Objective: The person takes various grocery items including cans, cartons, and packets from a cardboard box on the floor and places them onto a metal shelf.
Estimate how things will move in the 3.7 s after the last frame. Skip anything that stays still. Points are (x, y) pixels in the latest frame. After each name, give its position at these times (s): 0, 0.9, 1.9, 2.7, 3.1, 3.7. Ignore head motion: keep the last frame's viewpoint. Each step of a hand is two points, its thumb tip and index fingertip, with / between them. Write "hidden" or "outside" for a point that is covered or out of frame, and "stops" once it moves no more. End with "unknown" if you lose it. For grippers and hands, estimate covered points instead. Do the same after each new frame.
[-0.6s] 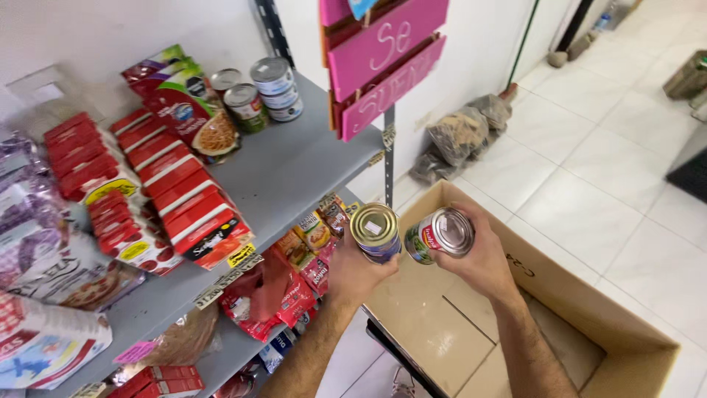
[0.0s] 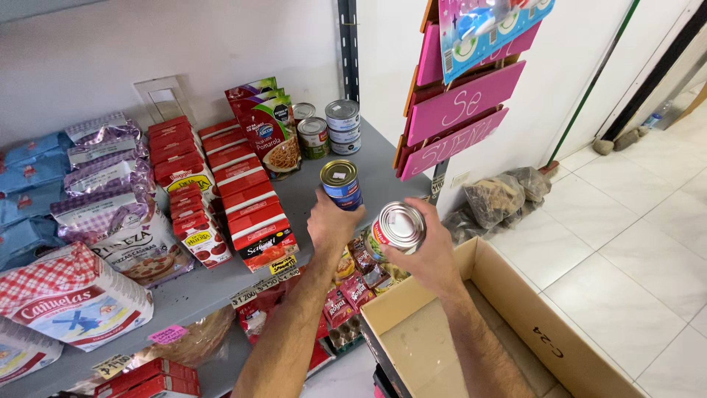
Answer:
blue can with gold lid: (342, 186) (362, 150) (372, 150) stops
red and green can with silver lid: (394, 232) (375, 214) (326, 167) (323, 151) stops
left hand: (363, 210)/(328, 193) (367, 181)/(344, 164) (355, 240)/(353, 226) (345, 185)/(330, 171) (344, 183)/(330, 173) (353, 208)/(341, 187)
right hand: (382, 250)/(407, 199) (360, 233)/(382, 187) (315, 175)/(331, 145) (315, 161)/(319, 130) (309, 157)/(310, 126) (330, 173)/(321, 146)

